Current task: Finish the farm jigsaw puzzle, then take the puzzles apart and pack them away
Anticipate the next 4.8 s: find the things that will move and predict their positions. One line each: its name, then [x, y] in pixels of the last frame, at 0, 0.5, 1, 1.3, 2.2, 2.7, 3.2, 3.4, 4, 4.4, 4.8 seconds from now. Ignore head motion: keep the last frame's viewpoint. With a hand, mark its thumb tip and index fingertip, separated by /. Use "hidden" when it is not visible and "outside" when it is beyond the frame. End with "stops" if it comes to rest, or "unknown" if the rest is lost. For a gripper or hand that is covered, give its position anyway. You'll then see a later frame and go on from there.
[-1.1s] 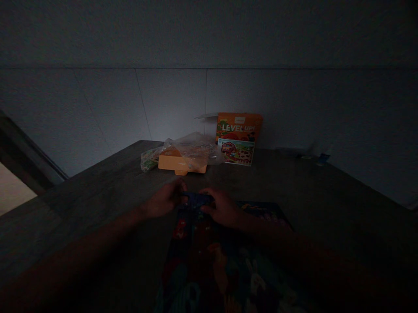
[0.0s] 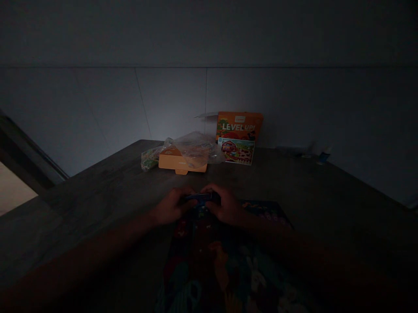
animal jigsaw puzzle: [230, 254] [230, 254] [230, 254] [230, 254] [230, 254] [227, 252] [215, 237] stops
stack of dark blue puzzle pieces: [199, 200] [195, 202] [191, 201] [192, 200] [201, 201] [205, 193] [207, 180] [209, 181] [215, 187] [217, 189] [211, 186]
left hand: [197, 201]/[196, 204] [196, 203]/[196, 204] [195, 202]/[197, 203] [197, 200]/[197, 202] [204, 207]/[204, 207] [210, 192]/[209, 194] [209, 180]/[208, 180] [211, 182]/[209, 185] [212, 182]/[209, 187] [216, 192]/[210, 193] [212, 185]/[209, 188]
right hand: [208, 204]/[201, 194] [201, 209]/[198, 205] [201, 217]/[186, 205] [200, 223]/[186, 207] [200, 208]/[205, 191] [233, 224]/[235, 198] [216, 204]/[226, 191] [220, 200]/[221, 189] [222, 199]/[219, 189] [232, 184]/[227, 180] [220, 202]/[212, 199]

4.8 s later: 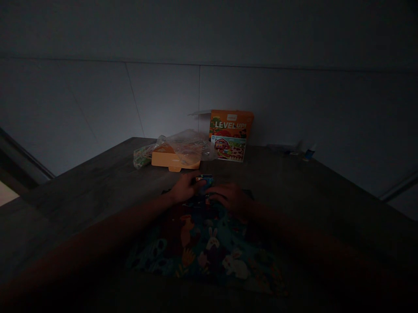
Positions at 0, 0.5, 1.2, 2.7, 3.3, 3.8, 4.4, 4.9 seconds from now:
stack of dark blue puzzle pieces: [204, 182] [208, 186] [210, 186] [214, 188] [211, 184] [180, 192] [177, 194] [179, 189]
left hand: [205, 181]/[202, 184] [208, 192]/[209, 191] [209, 191]/[210, 188] [208, 192]/[209, 189] [181, 187]/[182, 180] [166, 197]/[163, 190] [159, 174]/[158, 176] [171, 184]/[173, 184]
right hand: [211, 197]/[204, 194] [217, 194]/[218, 176] [234, 199]/[230, 192] [215, 193]/[212, 178] [208, 187]/[208, 183] [177, 198]/[181, 191] [174, 203]/[179, 194] [178, 196]/[182, 184]

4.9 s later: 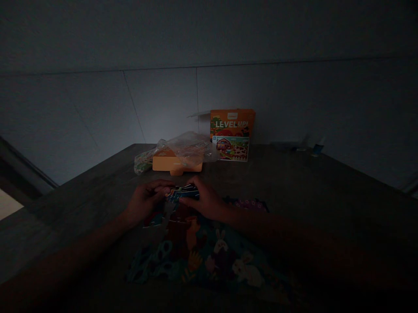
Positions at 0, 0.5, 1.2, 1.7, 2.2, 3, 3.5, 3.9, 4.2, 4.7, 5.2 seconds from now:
stack of dark blue puzzle pieces: [181, 193] [183, 199] [178, 205] [183, 195] [180, 202] [189, 191] [197, 190] [207, 191] [210, 190] [208, 195] [204, 202]
left hand: [172, 189]/[174, 189] [159, 219]/[159, 202] [172, 198]/[177, 201] [176, 212]/[178, 194] [166, 202]/[163, 199] [139, 286]/[160, 252] [166, 206]/[172, 202] [197, 198]/[202, 189] [186, 214]/[181, 200] [184, 203]/[181, 198] [189, 209]/[194, 202]
right hand: [180, 202]/[184, 188] [180, 207]/[180, 196] [177, 217]/[180, 202] [181, 200]/[179, 188] [178, 210]/[177, 195] [185, 198]/[186, 183] [191, 195]/[193, 181] [206, 198]/[210, 186] [206, 199]/[210, 184] [204, 204]/[205, 189] [203, 214]/[201, 196]

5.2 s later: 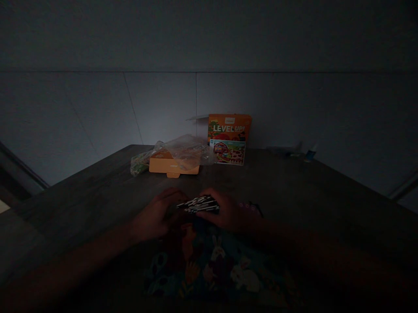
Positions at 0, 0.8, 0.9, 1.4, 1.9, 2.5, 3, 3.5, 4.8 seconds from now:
stack of dark blue puzzle pieces: [199, 205] [199, 215] [199, 214] [198, 229] [197, 223] [198, 228] [199, 228] [197, 218] [222, 165]
left hand: [184, 212]/[190, 205] [170, 224]/[172, 216] [170, 220]/[171, 214] [169, 213]/[171, 209] [176, 235]/[183, 217] [165, 237]/[170, 232] [166, 222]/[171, 221] [176, 211]/[178, 213] [175, 163]/[182, 164]
right hand: [198, 217]/[197, 199] [197, 226]/[192, 206] [197, 227]/[191, 207] [197, 242]/[188, 222] [195, 238]/[189, 214] [195, 247]/[185, 222] [195, 249]/[185, 224] [194, 237]/[190, 213] [218, 167]/[219, 159]

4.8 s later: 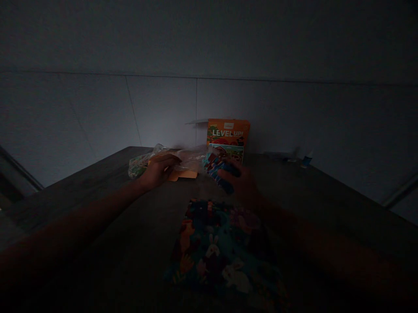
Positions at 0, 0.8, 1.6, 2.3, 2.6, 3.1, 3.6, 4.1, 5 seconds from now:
animal jigsaw puzzle: [221, 246] [221, 246] [221, 246] [221, 246] [221, 246] [213, 229] stops
stack of dark blue puzzle pieces: [221, 170] [232, 187] [196, 204] [160, 221] [138, 202] stops
clear plastic bag: [185, 161] [186, 212] [190, 223] [167, 196] [130, 183] stops
left hand: [174, 166]/[181, 168] [193, 186]/[212, 190] [210, 189]/[212, 199] [158, 150]/[157, 156] unknown
right hand: [217, 172]/[218, 163] [225, 188]/[221, 184] unknown

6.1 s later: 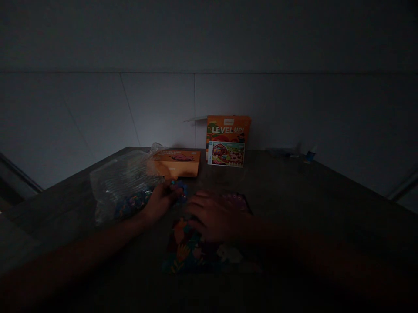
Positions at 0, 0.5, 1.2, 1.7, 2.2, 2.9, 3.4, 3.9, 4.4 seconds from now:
bunch of colorful puzzle pieces: [178, 190] [178, 191] [183, 196] [194, 200] [194, 200] [195, 199] [194, 202] [199, 206] [182, 189]
left hand: [185, 192]/[180, 194] [185, 191]/[179, 193] [189, 197]/[182, 199] [192, 196]/[188, 198] [192, 197]/[192, 193] [195, 205]/[194, 196] [192, 211]/[195, 197] [205, 216]/[203, 199] [185, 194]/[184, 183]
right hand: [189, 225]/[186, 218] [183, 262]/[180, 242] [186, 244]/[185, 242] [201, 186]/[204, 191] [200, 191]/[202, 195] [203, 185]/[205, 193] [195, 196]/[199, 197] [202, 187]/[203, 186] [201, 199]/[200, 187]

